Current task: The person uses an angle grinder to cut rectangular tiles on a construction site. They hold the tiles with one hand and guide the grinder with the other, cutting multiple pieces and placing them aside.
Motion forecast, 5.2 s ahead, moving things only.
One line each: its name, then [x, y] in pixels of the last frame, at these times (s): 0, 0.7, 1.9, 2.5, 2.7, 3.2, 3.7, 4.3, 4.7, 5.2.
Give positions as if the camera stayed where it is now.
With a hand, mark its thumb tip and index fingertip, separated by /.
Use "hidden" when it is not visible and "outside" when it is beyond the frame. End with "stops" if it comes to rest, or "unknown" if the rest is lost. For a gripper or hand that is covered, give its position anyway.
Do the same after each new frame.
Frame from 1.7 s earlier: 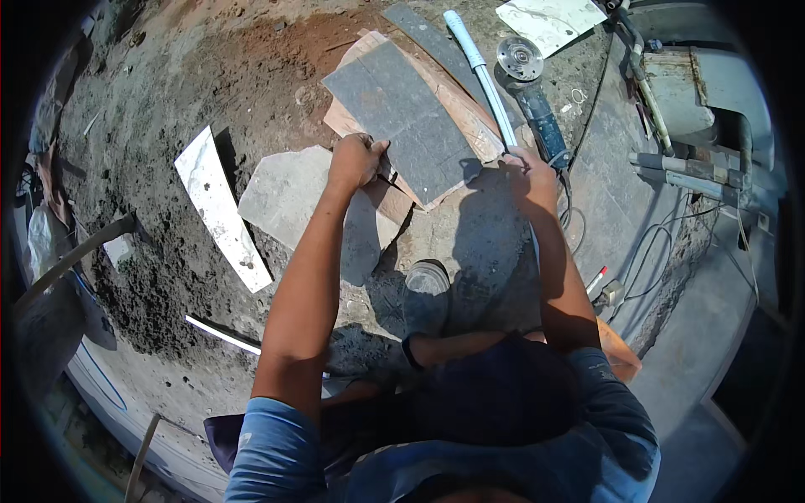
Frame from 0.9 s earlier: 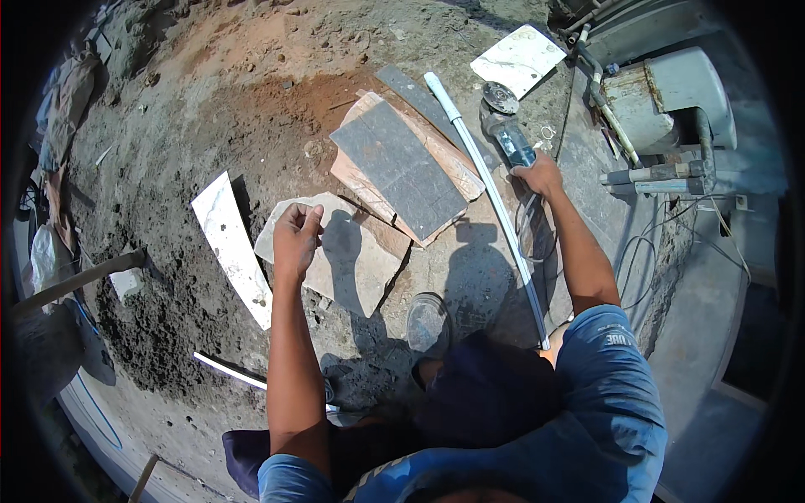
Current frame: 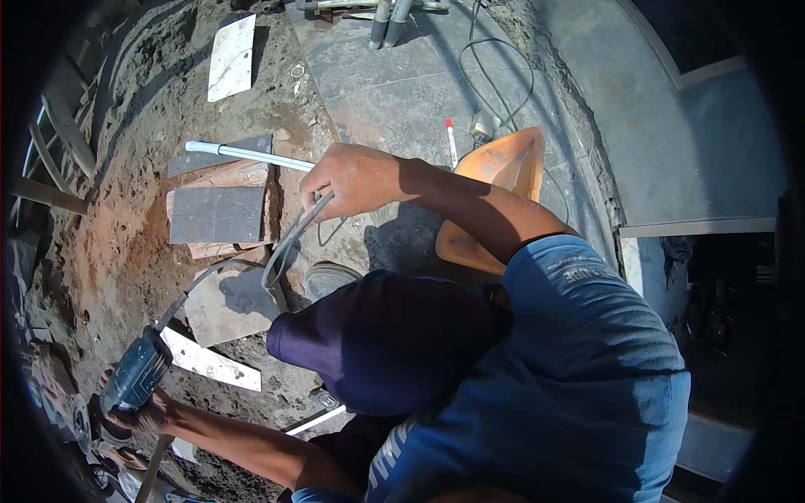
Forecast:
blue angle grinder: [133, 377] [187, 264] [237, 215] [210, 215] [193, 234] [186, 234] [186, 230] [187, 196] [185, 198] [181, 232]
dark grey rectangular tile: [216, 215] [216, 215] [216, 215] [216, 215] [216, 215] [216, 215] [216, 215] [214, 226] [209, 252] [214, 298]
left hand: [109, 410]/[102, 374] [196, 254]/[181, 257] [241, 236]/[259, 192] [186, 246]/[203, 224] [195, 251]/[201, 243] [193, 240]/[195, 233] [192, 235]/[193, 228] [261, 227]/[265, 239] [254, 268]/[255, 270] [261, 291]/[273, 302]
right hand: [315, 224]/[315, 208] [273, 310]/[220, 234] [304, 288]/[268, 258] [231, 252]/[224, 217] [212, 256]/[210, 220] [200, 244]/[202, 222] [200, 240]/[203, 218] [198, 222]/[201, 193] [197, 228]/[198, 193] [208, 263]/[199, 230]

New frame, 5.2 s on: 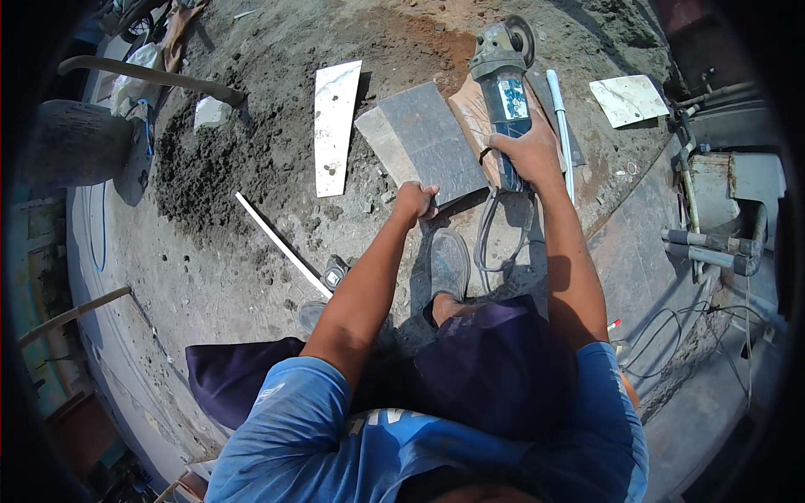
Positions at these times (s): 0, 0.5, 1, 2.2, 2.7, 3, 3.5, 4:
blue angle grinder: [507, 101] [558, 143] [477, 131] [394, 118] stops
left hand: [435, 186]/[427, 201] [484, 249]/[497, 235] [460, 259]/[459, 265] [403, 126]/[373, 117] [399, 120]/[372, 112] stops
right hand: [491, 140]/[512, 120] [538, 192]/[556, 169] [462, 176]/[485, 147] [394, 146]/[417, 130] [393, 140]/[414, 127] stops

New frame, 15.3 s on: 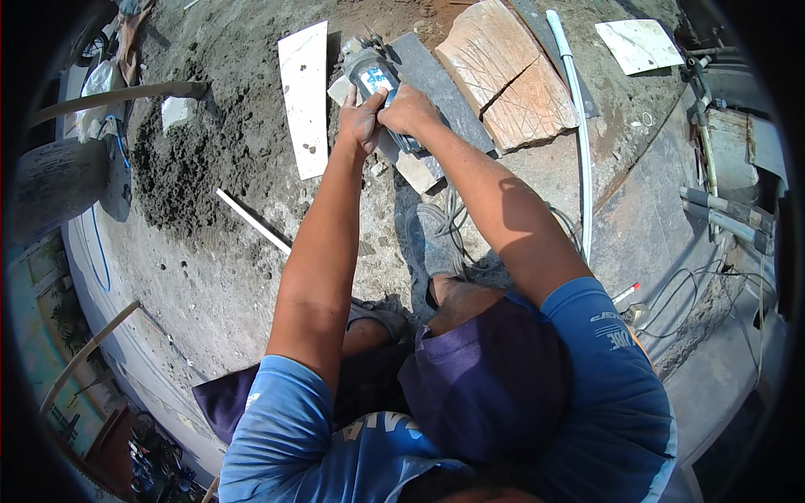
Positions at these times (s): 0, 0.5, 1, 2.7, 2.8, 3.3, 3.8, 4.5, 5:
blue angle grinder: [375, 82] [374, 84] [376, 85] [381, 89] [383, 90] [383, 92] [385, 94] stops
left hand: [383, 91]/[355, 85] [385, 92]/[356, 88] [386, 94]/[356, 91] [389, 99]/[357, 94] [391, 101]/[359, 94] [392, 102]/[362, 93] [393, 105]/[361, 99] [397, 110]/[365, 102] [397, 111]/[366, 103]
right hand: [384, 116]/[402, 98] [385, 118]/[402, 99] [385, 119]/[404, 100] [390, 124]/[408, 104] [391, 125]/[409, 106] [393, 127]/[411, 109] [393, 130]/[413, 110] [397, 134]/[415, 112] [397, 136]/[416, 113]

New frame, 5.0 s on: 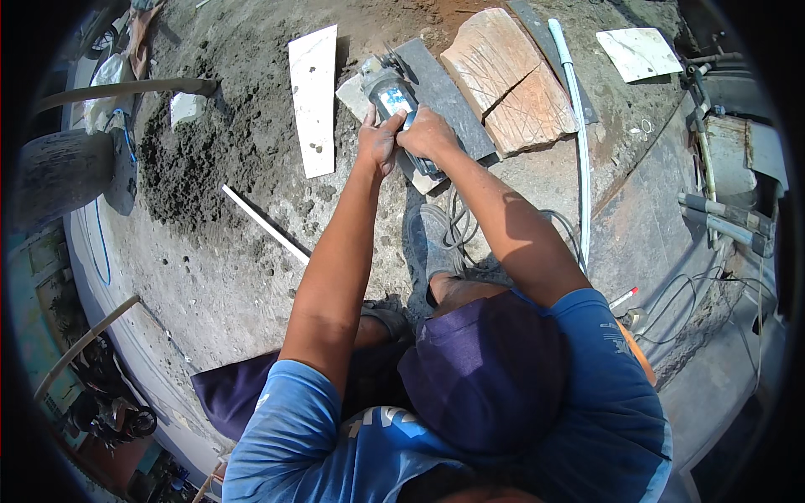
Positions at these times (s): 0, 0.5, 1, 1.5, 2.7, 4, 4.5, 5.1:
blue angle grinder: [395, 101] [397, 101] [396, 104] [397, 106] [401, 111] [404, 116] [406, 118] [409, 123]
left hand: [403, 114]/[373, 106] [404, 115]/[374, 107] [429, 198]/[423, 180] [441, 183]/[423, 174] [436, 185]/[424, 176] [432, 191]/[424, 179] stops
right hand: [402, 138]/[421, 117] [402, 140]/[423, 119] [397, 144]/[421, 120] [396, 144]/[422, 120] [400, 149]/[424, 125] [405, 155]/[428, 130] [406, 157]/[430, 132] [409, 162]/[433, 137]

